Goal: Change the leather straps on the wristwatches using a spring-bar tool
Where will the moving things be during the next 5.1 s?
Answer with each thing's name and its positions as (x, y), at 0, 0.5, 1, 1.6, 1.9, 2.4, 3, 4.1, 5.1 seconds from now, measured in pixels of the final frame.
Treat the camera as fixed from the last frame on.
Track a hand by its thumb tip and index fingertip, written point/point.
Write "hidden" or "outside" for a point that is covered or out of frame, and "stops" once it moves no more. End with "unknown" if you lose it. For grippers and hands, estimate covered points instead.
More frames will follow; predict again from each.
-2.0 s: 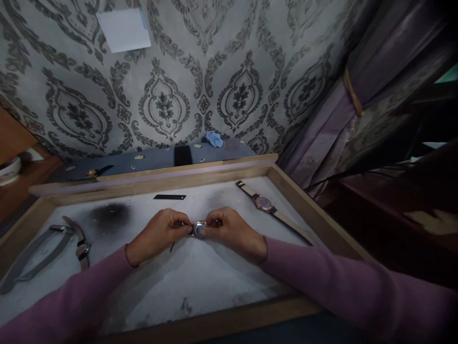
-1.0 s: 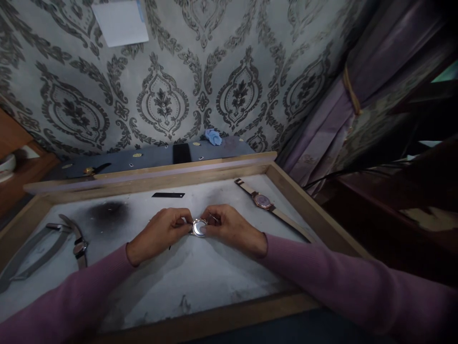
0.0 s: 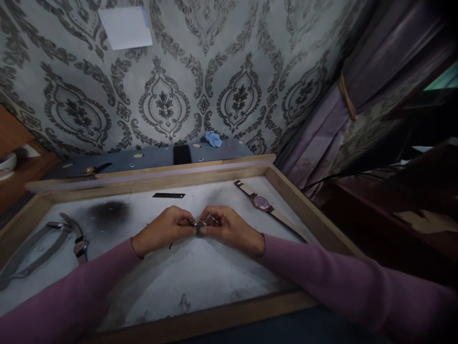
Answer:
thin metal spring-bar tool: (214, 219) (210, 209) (205, 224) (201, 226) stops
right hand: (198, 231)/(201, 228) (213, 211)/(210, 212) (207, 225)/(201, 227) (208, 230)/(208, 234) (206, 228)/(206, 234) (205, 229)/(207, 237) stops

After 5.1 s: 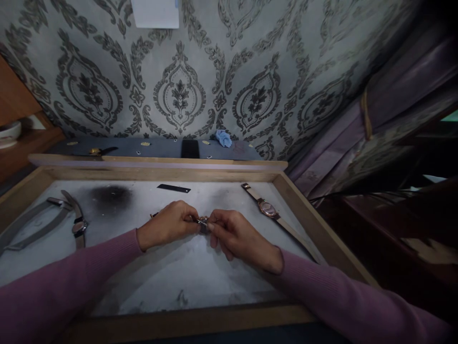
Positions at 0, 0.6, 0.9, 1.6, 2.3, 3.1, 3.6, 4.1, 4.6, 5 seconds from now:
right hand: (207, 225)/(209, 234) (207, 224)/(210, 233) (209, 224)/(212, 236) (210, 226)/(216, 240) (211, 227)/(216, 239) (214, 227)/(218, 238) (212, 225)/(213, 236) (211, 223)/(211, 235) (215, 223)/(216, 235) (217, 226)/(218, 237)

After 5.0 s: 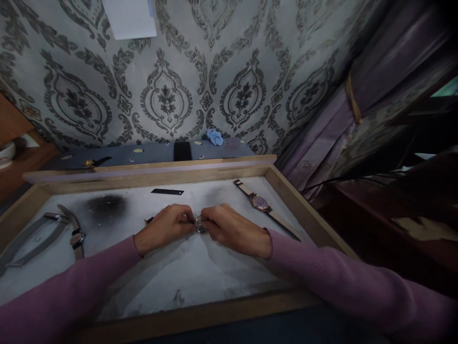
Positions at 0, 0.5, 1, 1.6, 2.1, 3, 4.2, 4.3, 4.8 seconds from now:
right hand: (209, 224)/(210, 235) (208, 222)/(208, 233) (208, 222)/(209, 233) (208, 223)/(208, 233) (209, 223)/(207, 234) (208, 222)/(207, 232) (206, 221)/(204, 232) (205, 221)/(203, 232) (203, 222)/(197, 232)

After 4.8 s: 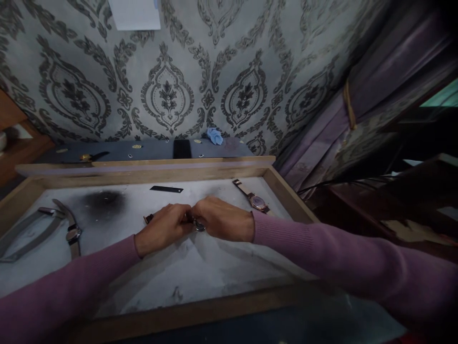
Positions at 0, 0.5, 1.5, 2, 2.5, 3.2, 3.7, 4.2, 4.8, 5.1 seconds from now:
thin metal spring-bar tool: hidden hidden (210, 206) (213, 215) (210, 219) (214, 216) (212, 218) (211, 218) (206, 225) (204, 227)
right hand: (203, 220)/(197, 229) (209, 223)/(198, 225) (214, 209)/(213, 213) (206, 218)/(207, 219) (205, 222)/(209, 224) (212, 219)/(210, 221) (209, 221)/(212, 227) (208, 221)/(211, 226) (207, 227)/(208, 232) (205, 227)/(210, 238)

